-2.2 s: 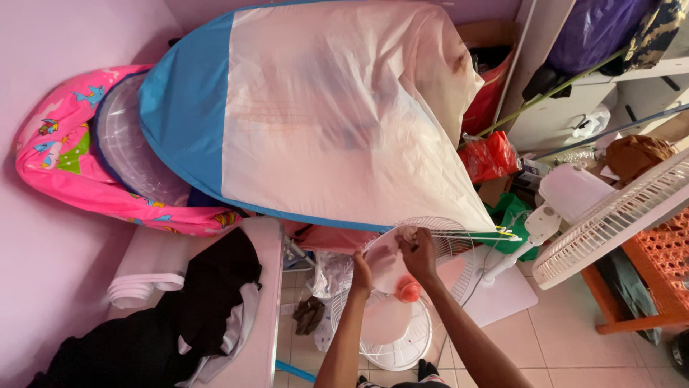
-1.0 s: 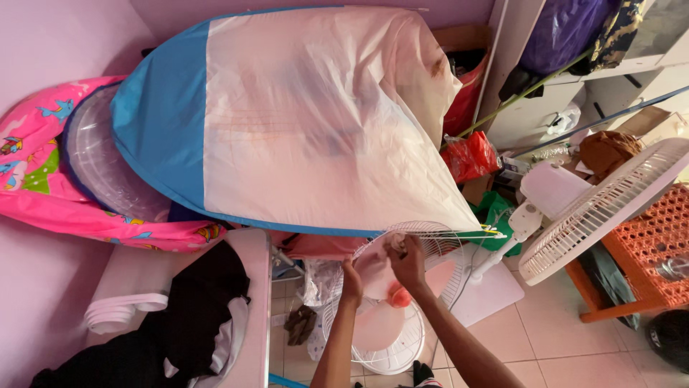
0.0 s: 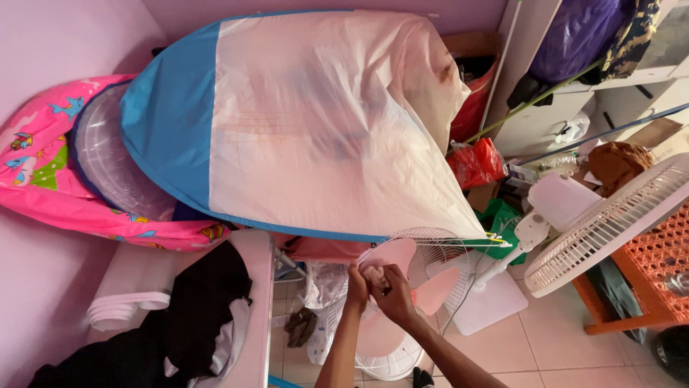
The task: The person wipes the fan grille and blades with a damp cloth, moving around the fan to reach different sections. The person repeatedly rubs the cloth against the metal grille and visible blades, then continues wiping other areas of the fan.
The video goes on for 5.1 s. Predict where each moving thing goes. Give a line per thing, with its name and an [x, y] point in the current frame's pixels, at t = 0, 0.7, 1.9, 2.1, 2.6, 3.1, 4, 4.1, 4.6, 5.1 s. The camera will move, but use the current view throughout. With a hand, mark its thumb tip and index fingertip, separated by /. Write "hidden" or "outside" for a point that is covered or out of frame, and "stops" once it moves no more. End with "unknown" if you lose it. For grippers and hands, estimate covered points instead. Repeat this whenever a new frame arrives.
small crumpled whitish cloth: [375, 277] [402, 256] [394, 271] [385, 267] [401, 252] [396, 266] [379, 282] [388, 263] [396, 251] [404, 254]
right hand: [378, 272]/[380, 259] [393, 261]/[401, 262] [386, 271]/[394, 265] [387, 275]/[392, 263] [389, 268]/[398, 260] [385, 269]/[393, 264] [381, 280]/[387, 269] [386, 273]/[394, 264] [391, 266]/[398, 259] [395, 267]/[402, 262]

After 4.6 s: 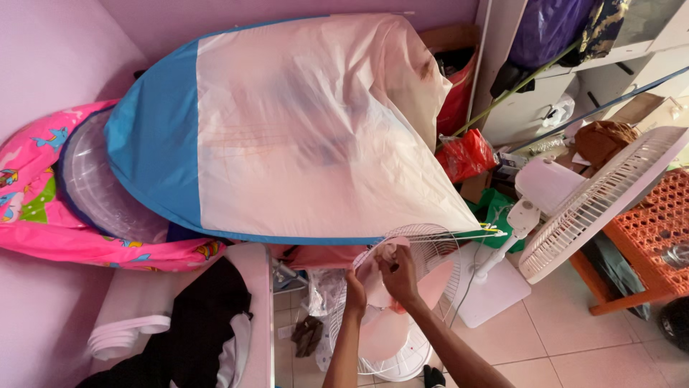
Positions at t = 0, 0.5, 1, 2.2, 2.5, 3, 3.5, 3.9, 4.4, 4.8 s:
small crumpled whitish cloth: [385, 253] [394, 255] [396, 263] [393, 260] [394, 244] [389, 267] [372, 280] [370, 281] [372, 262] [376, 257]
right hand: [382, 268]/[388, 261] [386, 270]/[393, 264] [387, 265]/[395, 266] [382, 270]/[389, 262] [387, 261]/[392, 257] [380, 271]/[386, 261] [378, 282]/[379, 265] [375, 276]/[379, 265] [373, 274]/[379, 266] [376, 264]/[384, 261]

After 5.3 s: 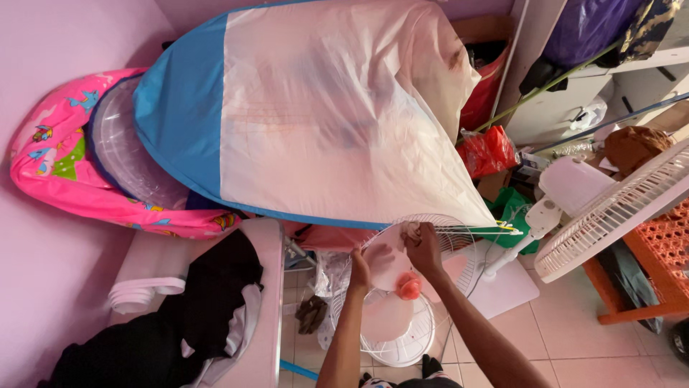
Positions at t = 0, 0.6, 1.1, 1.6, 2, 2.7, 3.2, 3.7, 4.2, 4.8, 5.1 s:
small crumpled whitish cloth: [411, 231] [388, 263] [384, 248] [399, 235] [394, 237] [376, 253] [393, 233] [403, 233] [395, 257] [382, 256] [390, 266]
right hand: [401, 245]/[407, 240] [391, 263]/[395, 251] [391, 251]/[394, 242] [392, 249]/[396, 241] [390, 247]/[394, 240] [382, 257]/[384, 244] [388, 247]/[394, 236] [391, 246]/[400, 241] [391, 254]/[399, 250] [386, 256]/[389, 245] [389, 260]/[391, 247]

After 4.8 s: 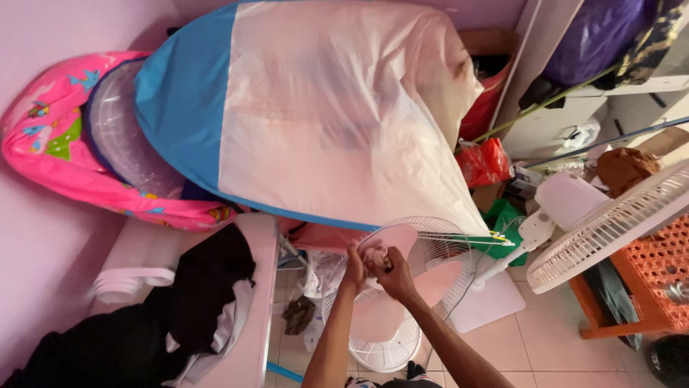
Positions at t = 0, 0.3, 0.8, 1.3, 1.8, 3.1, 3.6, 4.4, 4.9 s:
small crumpled whitish cloth: [377, 258] [384, 268] [377, 263] [388, 245] [400, 235] [407, 244] [389, 264] [402, 249] [381, 267]
right hand: [381, 258]/[385, 247] [383, 262]/[387, 249] [383, 262]/[383, 248] [385, 260]/[389, 246] [390, 246]/[399, 240] [397, 250]/[403, 239] [392, 252]/[394, 242] [399, 245]/[402, 246] [389, 255]/[389, 244]

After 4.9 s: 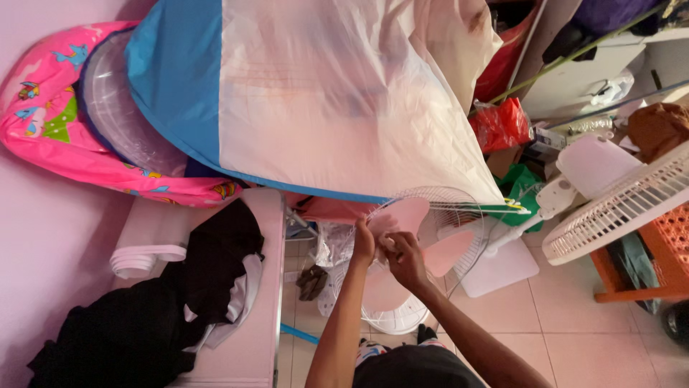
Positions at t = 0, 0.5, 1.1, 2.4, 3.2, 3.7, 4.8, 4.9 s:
small crumpled whitish cloth: [386, 242] [379, 231] [416, 206] [416, 208] [411, 214] [399, 226] [381, 224] [396, 209]
right hand: [394, 231]/[395, 220] [394, 235]/[391, 223] [410, 220]/[413, 206] [407, 218]/[413, 212] [400, 224]/[405, 219] [393, 221]/[396, 225] [388, 234]/[387, 219] [394, 224]/[396, 207]

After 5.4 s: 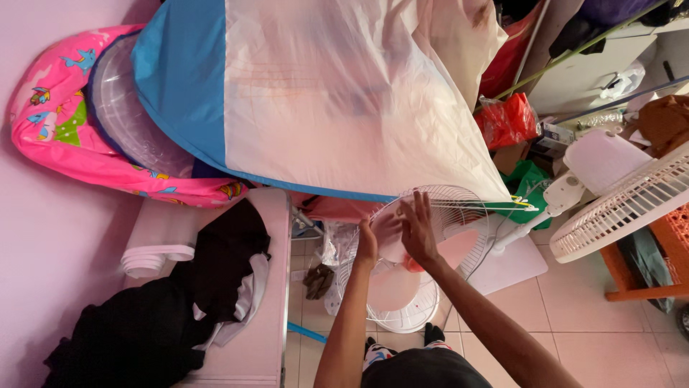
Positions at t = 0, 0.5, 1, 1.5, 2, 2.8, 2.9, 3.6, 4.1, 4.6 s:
small crumpled whitish cloth: [404, 211] [422, 209] [395, 233] [391, 226] [390, 222] [382, 223] [401, 207] [385, 226] [403, 213] [420, 200]
right hand: [398, 229]/[394, 212] [409, 218]/[412, 206] [397, 229]/[396, 217] [397, 230]/[396, 218] [397, 224]/[395, 211] [389, 224]/[388, 214] [397, 217]/[398, 208] [397, 228]/[399, 213] [406, 222]/[412, 209] [414, 215]/[416, 204]

